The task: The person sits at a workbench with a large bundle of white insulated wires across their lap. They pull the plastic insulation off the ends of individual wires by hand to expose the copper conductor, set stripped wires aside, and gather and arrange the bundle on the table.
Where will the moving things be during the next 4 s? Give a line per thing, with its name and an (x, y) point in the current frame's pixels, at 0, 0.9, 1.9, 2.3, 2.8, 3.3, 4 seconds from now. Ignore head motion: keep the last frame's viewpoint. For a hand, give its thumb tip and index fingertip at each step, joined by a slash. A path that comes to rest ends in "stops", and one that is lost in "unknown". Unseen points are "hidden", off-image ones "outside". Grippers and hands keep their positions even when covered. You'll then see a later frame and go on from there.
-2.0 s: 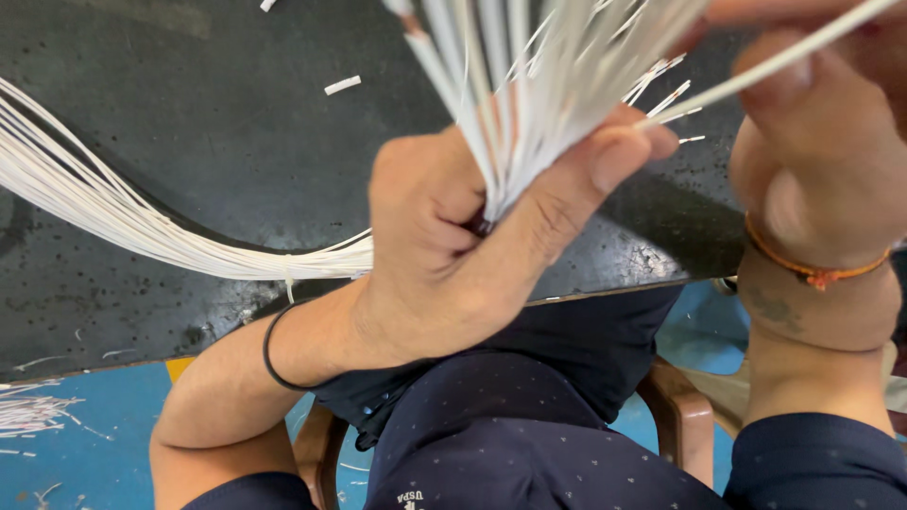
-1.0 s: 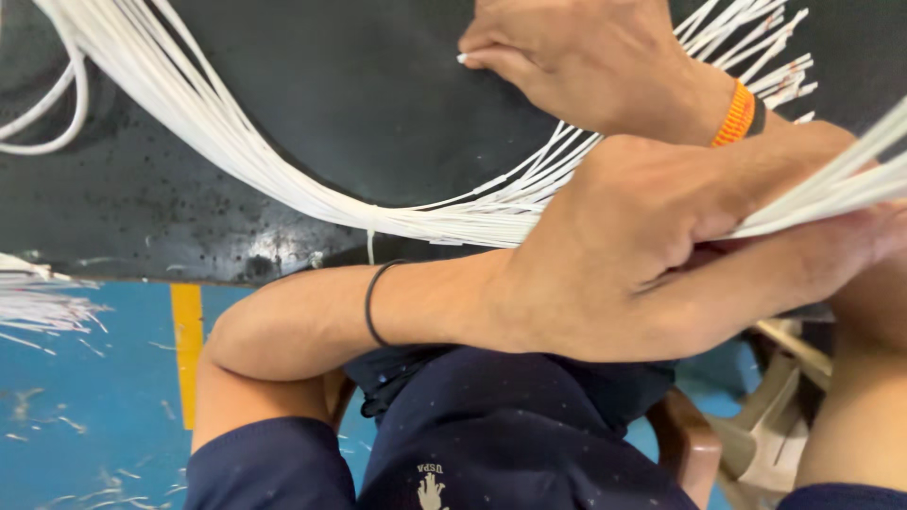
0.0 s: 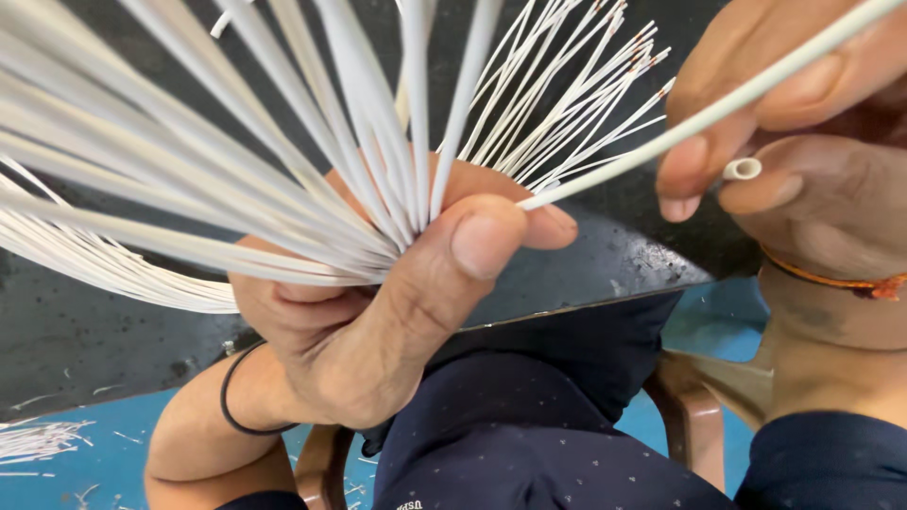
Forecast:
bundle of white wires: (354, 213) (358, 224) (364, 234) (364, 236) (364, 236) (401, 243) (401, 245)
short white marker sleeve: (743, 169) (705, 174) (701, 227) (711, 222) (720, 199) outside outside
left hand: (473, 216)/(495, 219) (491, 217)/(511, 250) (496, 229)/(519, 247) (494, 237)/(511, 259) (501, 235)/(519, 247) (519, 274)/(532, 266) (516, 286)/(530, 273)
right hand: (744, 162)/(789, 86) (750, 165)/(727, 133) (758, 234)/(737, 174) (796, 238)/(751, 183) (789, 222)/(763, 147) outside/(888, 77) outside/(867, 122)

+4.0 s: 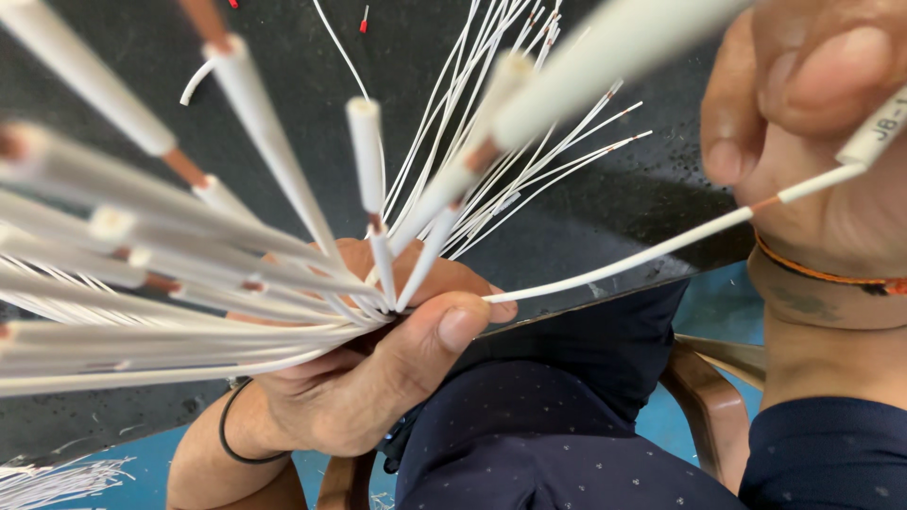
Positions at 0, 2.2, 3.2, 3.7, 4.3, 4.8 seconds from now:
bundle of white wires: (347, 283) (316, 278) (286, 333) (427, 281) (214, 228) (304, 224)
short white marker sleeve: (196, 81) (196, 81) (196, 81) (230, 111) (533, 13) (533, 184)
left hand: (460, 311)/(478, 296) (431, 305)/(460, 277) (541, 328)/(574, 280) (500, 316)/(539, 297) (319, 180)/(349, 152) (453, 222)/(458, 199)
right hand: (849, 105)/(812, 106) (580, 83)/(577, 82) unknown

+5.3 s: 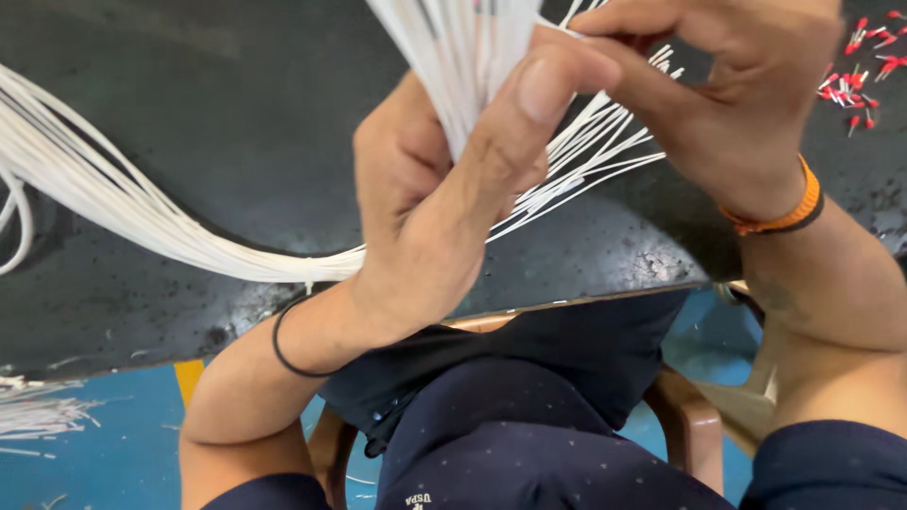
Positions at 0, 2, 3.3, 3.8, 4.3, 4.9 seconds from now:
bundle of white wires: (461, 85) (294, 264) (251, 193) (458, 230) (443, 230) (436, 260)
left hand: (540, 102)/(576, 98) (608, 169)/(558, 209) (516, 201)/(488, 232) (217, 121)/(289, 155) (223, 128)/(292, 160) outside/(342, 6)
right hand: (601, 82)/(618, 62) (591, 141)/(592, 119) unknown

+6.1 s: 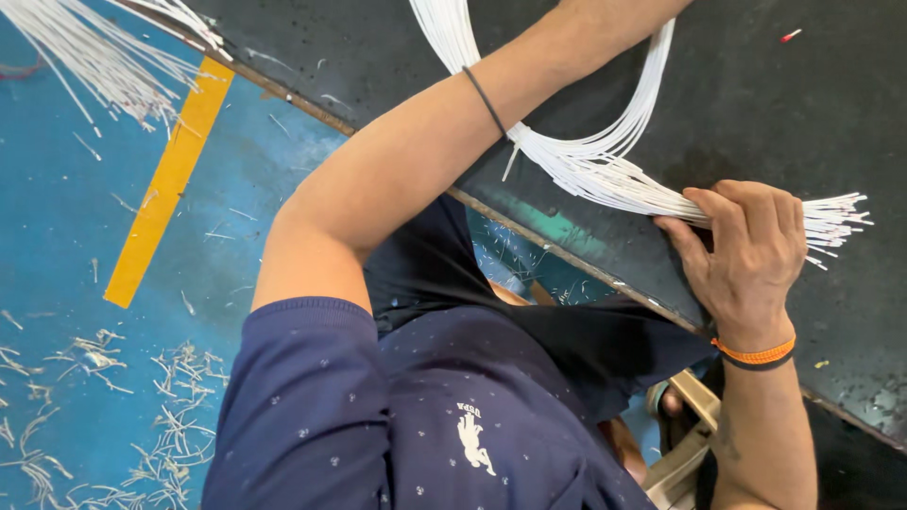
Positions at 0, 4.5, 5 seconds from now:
right hand: (659, 217)/(697, 196) (801, 238)/(828, 217) (550, 360)/(578, 303)

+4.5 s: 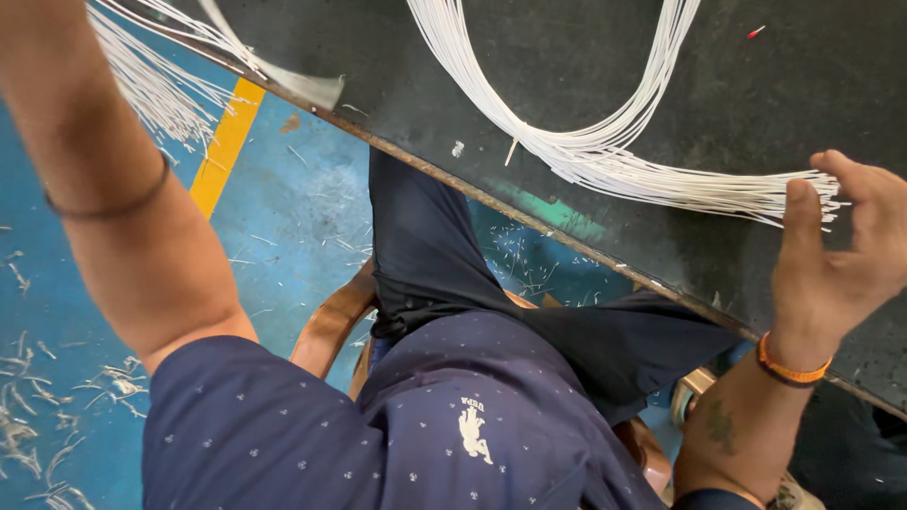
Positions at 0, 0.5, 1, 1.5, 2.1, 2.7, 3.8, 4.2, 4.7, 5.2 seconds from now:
long white marker tubing: hidden (584, 117) (633, 201) (652, 313) (659, 320) (741, 287) (689, 314) (700, 304) (689, 333) (681, 317)
right hand: (793, 210)/(816, 186) (556, 336)/(579, 275) (652, 337)/(613, 326) (849, 335)/(792, 325) (654, 335)/(684, 298) (769, 321)/(788, 307) (727, 342)/(725, 329) (701, 333)/(730, 317) (697, 335)/(715, 328) (676, 351)/(685, 324)

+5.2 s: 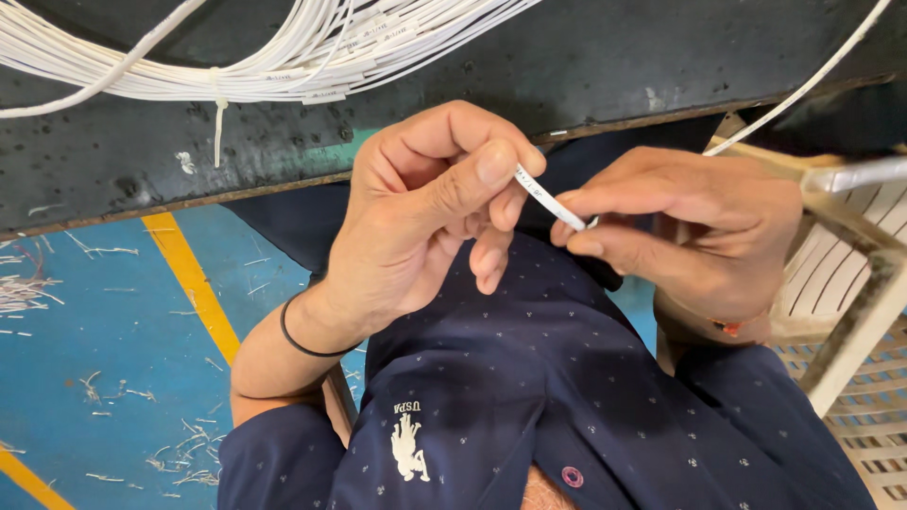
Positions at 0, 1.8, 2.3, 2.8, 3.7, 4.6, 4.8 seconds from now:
long white marker tubing: (553, 203) hidden hidden outside outside outside outside

